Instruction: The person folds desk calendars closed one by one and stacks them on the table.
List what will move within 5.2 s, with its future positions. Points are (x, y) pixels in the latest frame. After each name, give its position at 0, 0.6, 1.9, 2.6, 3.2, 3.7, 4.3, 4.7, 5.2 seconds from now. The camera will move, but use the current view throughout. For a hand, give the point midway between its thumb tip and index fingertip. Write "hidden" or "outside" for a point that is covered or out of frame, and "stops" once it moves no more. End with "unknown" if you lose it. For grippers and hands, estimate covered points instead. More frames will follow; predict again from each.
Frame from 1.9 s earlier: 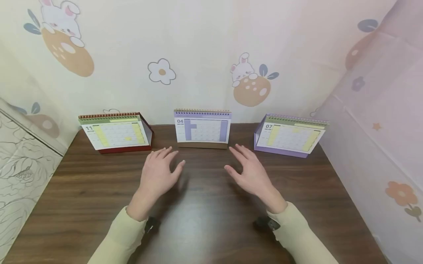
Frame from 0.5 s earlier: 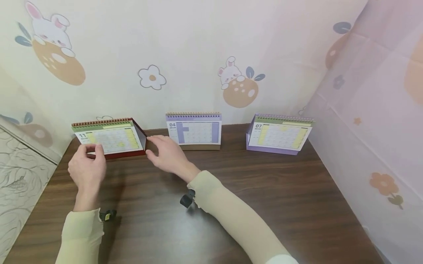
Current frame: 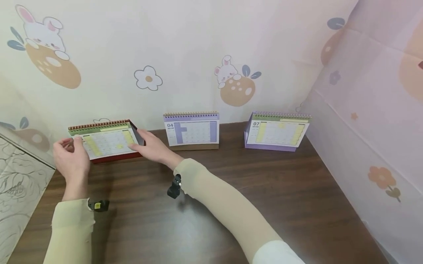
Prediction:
left hand: (76, 137) (76, 130) (78, 131) (79, 131) (75, 130) (73, 129) (68, 128) (65, 128) (61, 131)
right hand: (138, 137) (132, 129) (137, 131) (134, 129) (130, 128) (128, 127) (127, 122) (128, 121) (130, 124)

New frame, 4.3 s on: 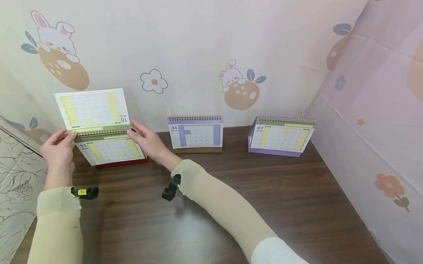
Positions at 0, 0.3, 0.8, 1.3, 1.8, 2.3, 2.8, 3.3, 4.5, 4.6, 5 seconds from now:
red desk calendar: (109, 142) (108, 143) (109, 145) (100, 149) (107, 150) (109, 148) (109, 148) (109, 149) (108, 153) (108, 154) (109, 159)
left hand: (76, 128) (73, 129) (69, 132) (72, 142) (79, 142) (83, 141) (80, 142) (81, 144) (81, 145) (81, 146) (82, 153)
right hand: (132, 124) (133, 123) (135, 126) (136, 132) (138, 139) (140, 143) (140, 143) (140, 141) (139, 145) (139, 147) (141, 153)

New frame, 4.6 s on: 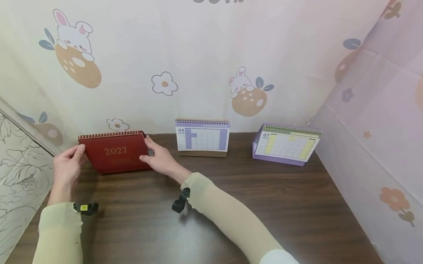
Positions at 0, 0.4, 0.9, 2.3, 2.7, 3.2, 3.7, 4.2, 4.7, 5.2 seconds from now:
red desk calendar: (116, 153) (117, 157) (131, 161) (203, 175) (203, 176) (203, 176) (203, 176) (204, 177) (205, 174) (206, 170)
left hand: (89, 143) (90, 150) (104, 154) (178, 169) (180, 171) (181, 181) (182, 185) (181, 186) (181, 182) (182, 174)
right hand: (147, 147) (149, 153) (165, 157) (240, 172) (241, 172) (237, 181) (238, 186) (240, 186) (243, 181) (241, 176)

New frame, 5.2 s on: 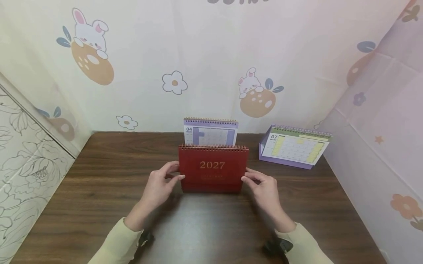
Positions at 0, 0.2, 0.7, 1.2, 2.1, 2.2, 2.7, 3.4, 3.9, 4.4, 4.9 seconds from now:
red desk calendar: (213, 169) (212, 171) (211, 176) (209, 183) (209, 191) stops
left hand: (189, 172) (189, 171) (190, 172) (191, 176) (192, 182) (192, 183) (190, 186) (203, 196) (208, 202) stops
right hand: (248, 177) (248, 177) (246, 180) (244, 183) (243, 188) (243, 188) (246, 188) (235, 196) (229, 204) stops

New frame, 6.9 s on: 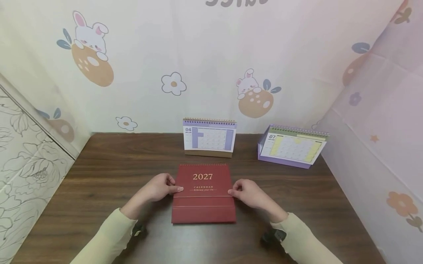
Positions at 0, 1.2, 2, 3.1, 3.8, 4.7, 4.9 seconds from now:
red desk calendar: (204, 193) (160, 195) (136, 189) (135, 191) stops
left hand: (183, 188) (141, 189) (122, 183) (127, 176) (165, 159) (188, 134) (189, 132)
right hand: (238, 194) (194, 200) (168, 194) (169, 190) (196, 169) (244, 145) (242, 140)

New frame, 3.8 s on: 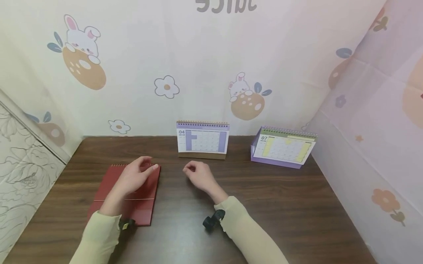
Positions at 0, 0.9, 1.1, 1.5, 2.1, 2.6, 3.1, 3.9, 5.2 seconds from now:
left hand: (159, 162) (181, 136) (183, 135) (184, 135) (183, 135) (181, 134) (180, 129) stops
right hand: (190, 171) (237, 146) (235, 141) (233, 140) (236, 139) (236, 138) (236, 137) (239, 131) (240, 131)

